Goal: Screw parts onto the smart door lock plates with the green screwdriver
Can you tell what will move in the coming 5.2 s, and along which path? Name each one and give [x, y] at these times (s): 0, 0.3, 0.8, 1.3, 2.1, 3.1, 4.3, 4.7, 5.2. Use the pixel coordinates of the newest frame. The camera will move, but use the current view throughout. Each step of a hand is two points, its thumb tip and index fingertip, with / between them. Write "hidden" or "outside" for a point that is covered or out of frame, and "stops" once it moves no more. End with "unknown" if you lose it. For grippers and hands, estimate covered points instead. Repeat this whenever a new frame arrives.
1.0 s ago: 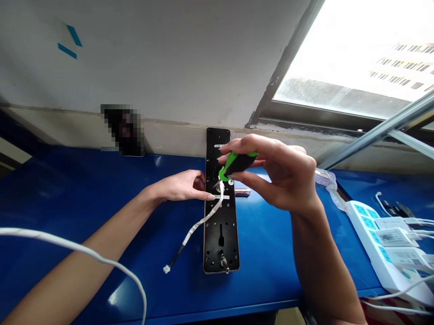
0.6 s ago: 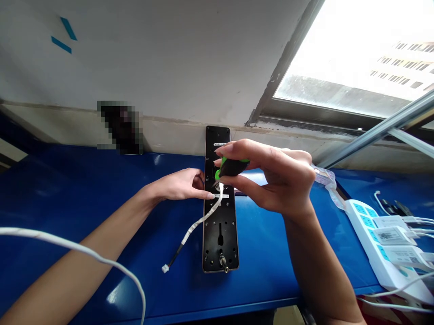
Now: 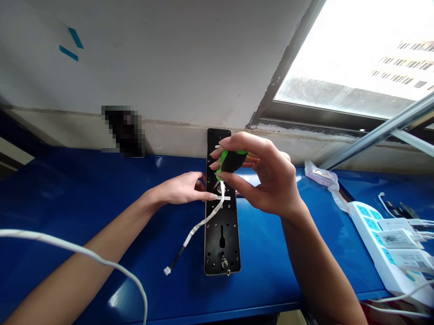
green and black screwdriver: [229, 163] [236, 156] [250, 149] [274, 163] [294, 156] [261, 166] [242, 204] [245, 209] [245, 209]
left hand: [220, 199]/[219, 187] [221, 197]/[217, 188] [221, 198]/[223, 185] [219, 191]/[219, 186] [218, 183]/[210, 190] [218, 188]/[207, 192] [231, 208]/[212, 213] [242, 201]/[232, 209] [237, 199]/[237, 199]
right hand: [227, 177]/[221, 144] [231, 169]/[234, 131] [240, 158]/[255, 114] [264, 171]/[269, 157] [277, 161]/[298, 140] [255, 170]/[256, 162] [235, 201]/[236, 197] [242, 188]/[245, 194] [255, 194]/[260, 190]

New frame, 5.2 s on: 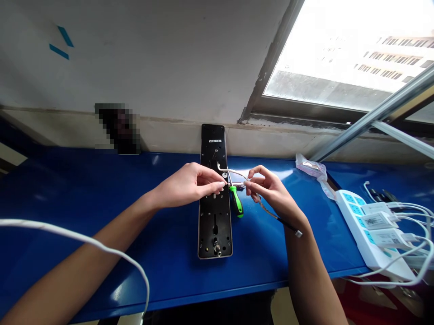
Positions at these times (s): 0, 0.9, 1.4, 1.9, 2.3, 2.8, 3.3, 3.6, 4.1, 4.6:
left hand: [227, 188]/[228, 189] [195, 188]/[184, 184] [209, 187]/[195, 188] [204, 185]/[189, 186] [204, 187]/[190, 188] [204, 186]/[189, 187] [204, 187]/[190, 188] stops
right hand: [245, 183]/[250, 181] [238, 167]/[257, 182] [234, 180]/[251, 193] [234, 180]/[251, 193] [235, 180]/[250, 193] [236, 180]/[251, 194] [236, 179]/[250, 194] [236, 179]/[250, 194] [236, 179]/[250, 193] [237, 176]/[241, 182]

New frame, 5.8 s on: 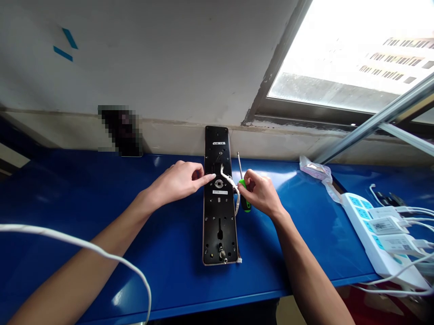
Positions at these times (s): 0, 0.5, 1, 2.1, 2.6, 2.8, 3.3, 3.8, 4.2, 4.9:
green and black screwdriver: [243, 187] [247, 174] [247, 174] [245, 177] [260, 162] [270, 144] [304, 124] [284, 124] [282, 126] [276, 128]
black door lock plate with white cable: [219, 195] [219, 195] [219, 201] [221, 219] stops
left hand: [216, 176]/[201, 185] [219, 178]/[209, 175] [220, 185]/[214, 181] [219, 203]/[213, 197] [213, 181]/[203, 181] [212, 171]/[207, 167] [231, 170]/[230, 167] [229, 182]/[238, 168] [226, 180]/[236, 169] [224, 178]/[233, 170]
right hand: [240, 186]/[250, 187] [244, 175]/[250, 173] [244, 176]/[249, 171] [242, 179]/[245, 174] [258, 164]/[268, 161] [267, 142]/[284, 135] [289, 108]/[305, 100] [258, 122]/[274, 113] [250, 124]/[273, 115] [244, 124]/[266, 118]

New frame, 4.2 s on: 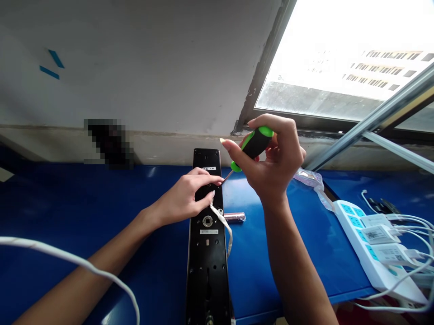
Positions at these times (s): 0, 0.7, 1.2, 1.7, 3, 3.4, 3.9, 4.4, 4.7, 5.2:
green and black screwdriver: [250, 149] [246, 150] [244, 151] [246, 152] [247, 157] [247, 156] [249, 155] [249, 157] stops
left hand: [213, 193]/[224, 181] [211, 191]/[220, 182] [214, 188]/[217, 185] stops
right hand: [228, 141]/[249, 133] [223, 141]/[242, 136] [226, 144]/[237, 139] [233, 152]/[240, 139] [237, 160]/[240, 145] [234, 154]/[239, 144] [237, 152]/[243, 142] [239, 160]/[246, 146] [239, 157]/[244, 146] [237, 157]/[244, 149]

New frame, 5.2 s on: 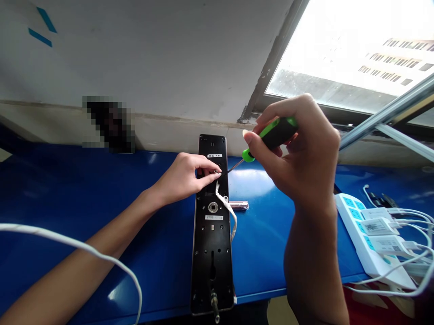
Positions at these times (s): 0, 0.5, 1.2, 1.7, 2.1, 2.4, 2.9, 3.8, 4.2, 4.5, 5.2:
right hand: [252, 138]/[260, 130] [250, 144]/[266, 127] [252, 150]/[263, 111] [253, 148]/[262, 114] [251, 145]/[264, 110] [251, 150]/[261, 107] [253, 150]/[264, 103] [253, 143]/[264, 114] [249, 145]/[262, 118] [254, 150]/[262, 111] [249, 147]/[263, 112]

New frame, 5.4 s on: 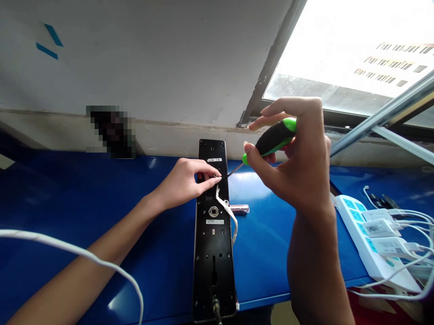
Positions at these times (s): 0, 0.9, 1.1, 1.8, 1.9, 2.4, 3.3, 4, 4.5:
left hand: [219, 180]/[222, 178] [219, 180]/[222, 178] [219, 180]/[222, 179] [219, 180]/[222, 179] [219, 180]/[222, 178] [219, 181]/[222, 179] [210, 184]/[223, 176] [214, 185]/[224, 178] [215, 185]/[224, 178]

